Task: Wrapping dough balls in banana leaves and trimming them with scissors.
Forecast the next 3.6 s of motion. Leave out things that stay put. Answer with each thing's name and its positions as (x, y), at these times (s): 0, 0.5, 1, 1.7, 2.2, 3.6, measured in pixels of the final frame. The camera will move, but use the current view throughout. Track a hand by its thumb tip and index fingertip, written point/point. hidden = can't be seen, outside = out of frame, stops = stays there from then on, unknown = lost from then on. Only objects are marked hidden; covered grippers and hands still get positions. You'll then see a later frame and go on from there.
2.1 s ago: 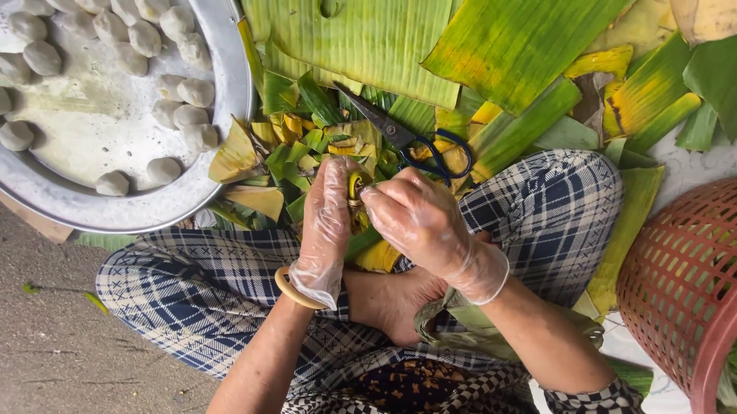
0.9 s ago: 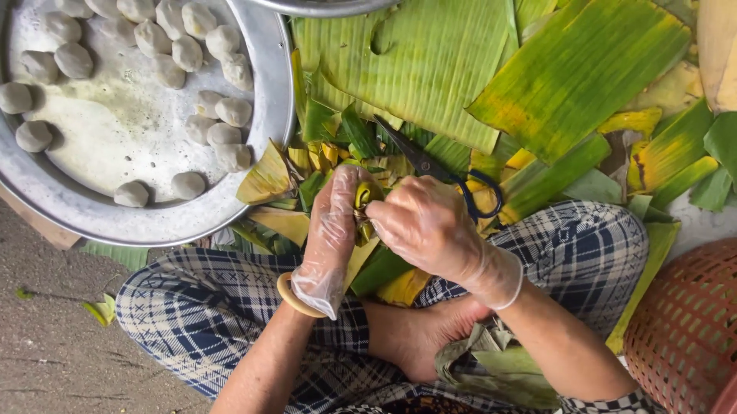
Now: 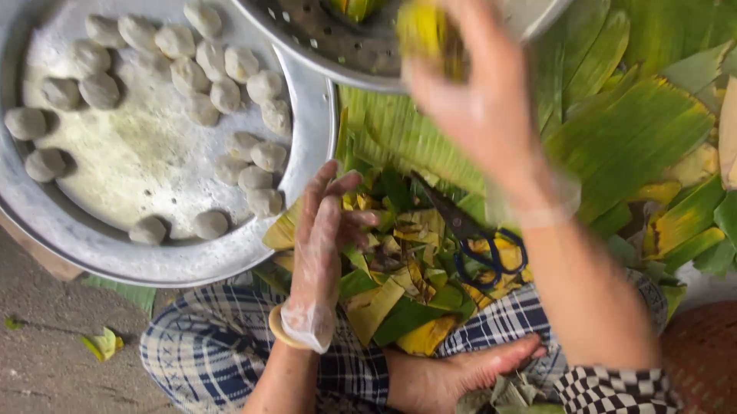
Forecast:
small yellow-green leaf parcel: (428, 34) hidden hidden hidden hidden outside
rectangular green banana leaf piece: hidden hidden (436, 222) (464, 235) (356, 105) (356, 253)
left hand: (333, 205)/(333, 168) (374, 285)/(375, 276) (369, 255)/(360, 227) (440, 260)/(425, 247) (344, 175)/(338, 181) (354, 299)/(340, 295)
right hand: (401, 75)/(409, 17) (439, 189)/(444, 144) (532, 256)/(507, 216) (480, 259)/(464, 224) (476, 231)/(473, 221) (512, 190)/(515, 169)

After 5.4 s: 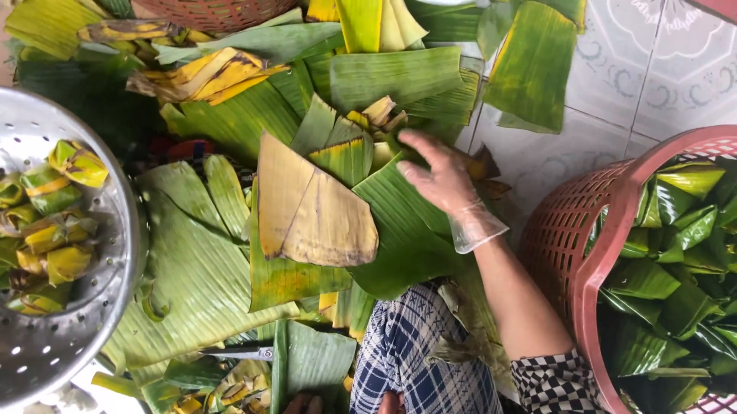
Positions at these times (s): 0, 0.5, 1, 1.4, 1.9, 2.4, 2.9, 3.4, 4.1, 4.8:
dark-handled scissors: (253, 353) (253, 353) (253, 353) (253, 353) hidden hidden hidden hidden hidden (291, 309)
rectangular green banana leaf piece: hidden hidden (330, 346) (321, 348) outside stops
long green banana leaf piece: (395, 77) (395, 77) (272, 66) (218, 263) outside outside outside outside outside outside
broad dark green banana leaf: (405, 230) (358, 287) stops
right hand: (400, 167)/(399, 136) (336, 48)/(316, 8) (354, 79)/(363, 55) (341, 262)/(332, 243) (280, 322)/(287, 292) (255, 338)/(265, 318) (211, 342)/(223, 324) (253, 344)/(262, 336) (264, 334)/(270, 327) (362, 316)/(373, 301)

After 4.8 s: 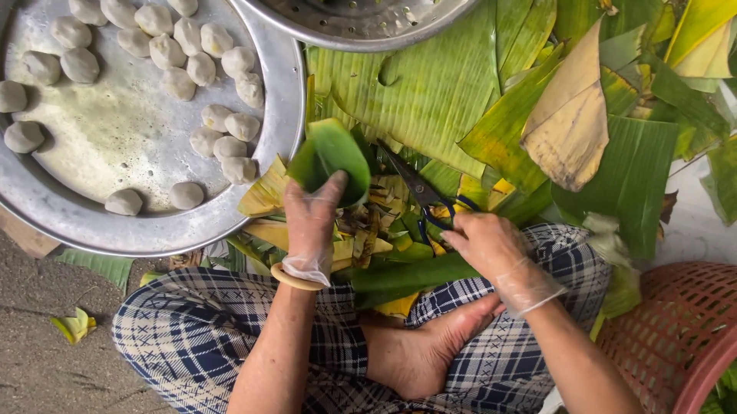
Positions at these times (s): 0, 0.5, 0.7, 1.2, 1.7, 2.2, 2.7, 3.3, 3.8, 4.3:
dark-handled scissors: (424, 193) (460, 223) (447, 227) (445, 244) (419, 214) hidden hidden hidden hidden hidden
long green banana leaf piece: (332, 163) (350, 178) (366, 191) (374, 229) (208, 196) (4, 287) outside (28, 288) (11, 295) (88, 246)
white dough ball: (179, 84) (179, 84) (179, 84) (179, 84) (179, 84) (174, 118) (119, 176) (115, 183) (100, 194) (100, 194)
left hand: (350, 173)/(322, 150) (352, 189)/(350, 169) (360, 201)/(363, 184) (366, 249)/(362, 230) (200, 214)/(185, 195) outside outside (5, 300)/(15, 277) outside/(1, 281) (53, 242)/(75, 230)
right hand: (450, 238)/(458, 233) (457, 249)/(458, 220) (452, 285)/(456, 227) (454, 284)/(451, 244) (448, 237)/(453, 213) (186, 117)/(176, 111) (142, 177)/(106, 161) (131, 190)/(84, 157) (103, 181)/(92, 178) (120, 215)/(82, 155)

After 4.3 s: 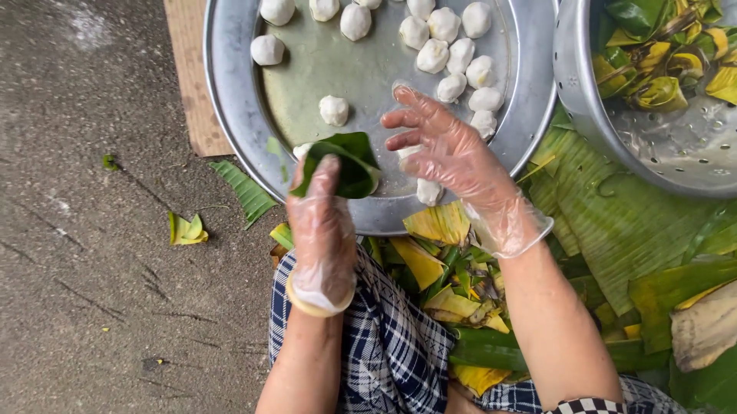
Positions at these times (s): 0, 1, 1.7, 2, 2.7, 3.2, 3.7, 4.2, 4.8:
long green banana leaf piece: (340, 167) (392, 198) (402, 166) (370, 145) (277, 155) (349, 151) (397, 176) (444, 196) (455, 211)
white dough ball: (334, 110) (334, 110) (334, 110) (334, 110) (346, 84) (400, 107) (414, 210) (457, 217) (450, 228)
small pale green leaf scrap: (276, 155) (311, 198) (168, 194) (111, 154) stops
left hand: (338, 152)/(325, 139) (267, 135)/(256, 128) (153, 170)/(130, 160) (401, 193)/(364, 139) (270, 166)/(262, 146) (343, 167)/(337, 146) (386, 192)/(387, 159) (447, 237)/(441, 176) (455, 241)/(460, 200)
right hand: (398, 165)/(398, 91) (403, 208)/(408, 134) (417, 169)/(441, 101) (387, 149)/(413, 92) (352, 88)/(338, 76) (402, 122)/(382, 93) (447, 217)/(490, 133) (454, 222)/(459, 184) (454, 236)/(458, 195)

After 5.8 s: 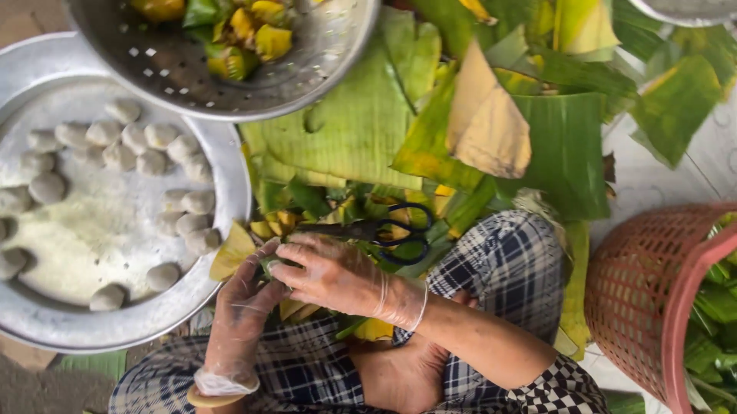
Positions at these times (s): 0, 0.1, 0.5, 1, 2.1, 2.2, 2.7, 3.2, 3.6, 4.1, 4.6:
dry tan banana leaf piece: (487, 118) (487, 118) (487, 118) (485, 92) (504, 118) stops
long green banana leaf piece: (272, 267) (290, 259) (440, 192) (573, 174) (627, 176) (644, 179) (614, 175) (550, 182) (354, 163) hidden hidden
large pale green banana leaf: (340, 132) (340, 132) (340, 132) (340, 132) (365, 150) (348, 131) (626, 89) (384, 145) (412, 128) (403, 133) (397, 122)
green banana leaf with yellow edges: (428, 144) (428, 144) (428, 144) (428, 144) (445, 147) (405, 104) hidden hidden hidden hidden hidden
left hand: (285, 289)/(276, 246) (300, 282)/(291, 240) (406, 179)/(402, 144) (449, 88)/(426, 42) (340, 109)/(326, 105) (348, 128)/(322, 115) (663, 44)/outside (326, 184)/(318, 174) (328, 177)/(334, 183) (355, 183)/(346, 173) (349, 173)/(328, 171)
right hand: (295, 288)/(277, 269) (309, 279)/(295, 263) (451, 210)/(459, 189) (582, 189)/(581, 181) (628, 195)/(628, 185) (641, 198)/(645, 186) (613, 197)/(625, 182) (540, 197)/(569, 181) (357, 176)/(366, 165) (362, 181)/(364, 177) (353, 214)/(360, 160)

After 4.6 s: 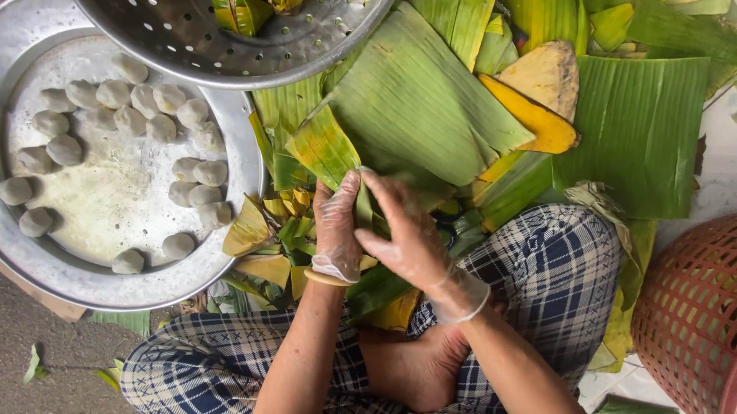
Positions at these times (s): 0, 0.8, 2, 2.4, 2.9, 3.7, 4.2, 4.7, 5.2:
large pale green banana leaf: (409, 115) (399, 121) (389, 134) (401, 121) (401, 118) (396, 128) (391, 134) (400, 137) (363, 184)
narrow yellow-green leaf strip: hidden hidden (505, 90) (552, 107) stops
left hand: (354, 175)/(338, 169) (355, 174)/(343, 174) (358, 179)/(347, 177) (353, 183)/(352, 168) (358, 184)/(349, 170) (362, 191)/(349, 172) (348, 186)/(358, 178) (357, 182)/(355, 158) (356, 200)/(352, 177)
right hand: (356, 221)/(362, 163) (389, 204)/(382, 171) (526, 119)/(520, 97) (360, 201)/(356, 180) (366, 190)/(357, 175) (365, 193)/(356, 177) (365, 203)/(361, 179) (372, 193)/(369, 164) (410, 207)/(437, 137)

